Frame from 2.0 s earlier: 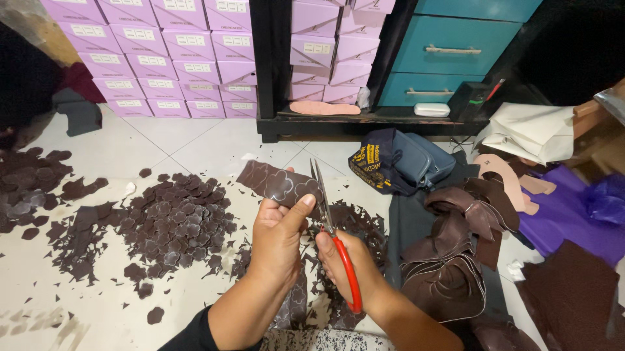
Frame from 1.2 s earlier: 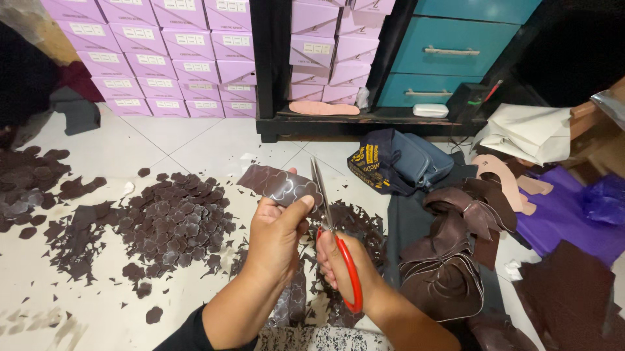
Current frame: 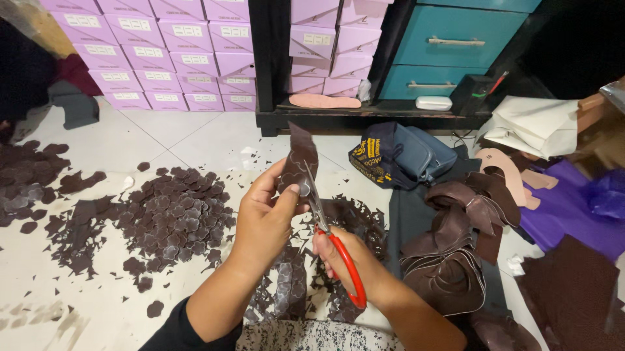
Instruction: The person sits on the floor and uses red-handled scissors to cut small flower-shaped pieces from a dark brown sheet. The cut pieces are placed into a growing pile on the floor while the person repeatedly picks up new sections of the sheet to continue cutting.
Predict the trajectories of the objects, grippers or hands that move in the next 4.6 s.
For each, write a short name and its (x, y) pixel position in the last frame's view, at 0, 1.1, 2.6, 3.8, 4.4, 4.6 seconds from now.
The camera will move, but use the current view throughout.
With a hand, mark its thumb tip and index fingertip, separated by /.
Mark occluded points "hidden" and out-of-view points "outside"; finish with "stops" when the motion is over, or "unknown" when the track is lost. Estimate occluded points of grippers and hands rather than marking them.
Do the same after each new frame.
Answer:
dark brown strip with flower outlines: (300, 164) (305, 166) (298, 176) (302, 168) (304, 185) (302, 177)
left hand: (295, 186)/(295, 159) (303, 192)/(299, 157) (298, 191)/(290, 153) (291, 189)/(294, 192) (301, 194)/(300, 197) (298, 188)/(301, 191)
right hand: (320, 236)/(317, 255) (321, 234)/(319, 252) (321, 241)/(318, 251) (330, 227)/(324, 251) (322, 227)/(328, 257) (324, 232)/(327, 250)

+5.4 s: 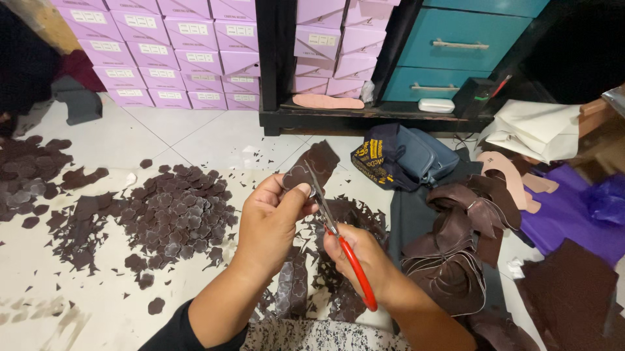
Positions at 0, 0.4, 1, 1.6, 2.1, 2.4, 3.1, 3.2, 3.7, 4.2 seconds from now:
dark brown strip with flower outlines: (310, 167) (284, 161) (295, 174) (293, 172) (306, 174) (307, 174) (303, 177) (305, 174) (303, 174) (308, 170)
left hand: (303, 186)/(311, 182) (284, 176)/(285, 177) (297, 183)/(299, 177) (297, 182)/(292, 171) (309, 189)/(302, 172) (309, 191)/(301, 170) (303, 187)/(297, 183) (302, 186)/(296, 184) (298, 186)/(294, 183) (305, 189)/(298, 188)
right hand: (329, 236)/(329, 253) (329, 237)/(327, 262) (335, 221)/(338, 247) (328, 231)/(333, 254) (334, 228)/(332, 252) (333, 229)/(335, 251) (331, 235)/(334, 254) stops

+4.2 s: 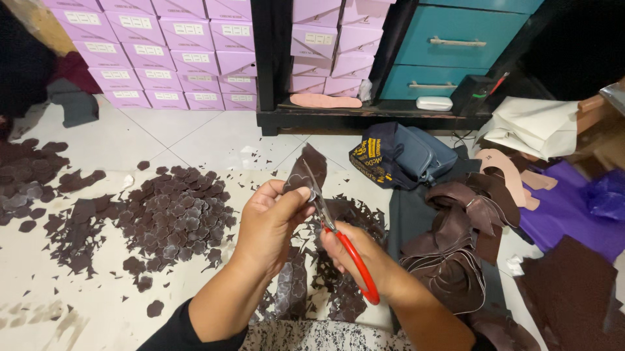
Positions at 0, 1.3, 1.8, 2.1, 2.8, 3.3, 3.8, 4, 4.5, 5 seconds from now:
dark brown strip with flower outlines: (306, 171) (304, 167) (310, 162) (298, 180) (300, 186) (302, 161) (302, 169) (302, 168) (305, 164) (307, 177)
left hand: (303, 189)/(295, 188) (299, 188)/(296, 187) (302, 190)/(296, 195) (297, 185)/(292, 175) (298, 192)/(299, 194) (299, 185)/(298, 183) (304, 189)/(300, 187) (303, 189)/(299, 184) (310, 192)/(305, 184) (310, 191)/(312, 195)
right hand: (326, 233)/(326, 249) (326, 232)/(328, 254) (322, 233)/(313, 239) (322, 234)/(327, 255) (326, 227)/(334, 256) (331, 233)/(332, 256) (334, 232)/(339, 255) (333, 233)/(341, 256) (329, 235)/(327, 247) (328, 234)/(329, 249)

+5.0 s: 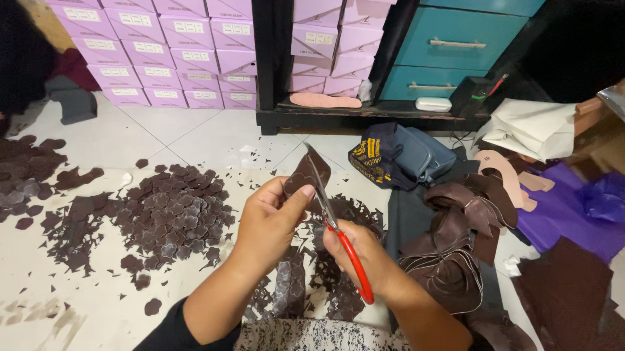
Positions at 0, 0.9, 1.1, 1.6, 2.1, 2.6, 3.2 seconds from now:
left hand: (310, 190)/(311, 193) (308, 190)/(309, 193) (304, 190)/(306, 192) (299, 187)/(301, 194) (297, 189)/(295, 201) (302, 188)/(311, 191) (297, 190)/(308, 193)

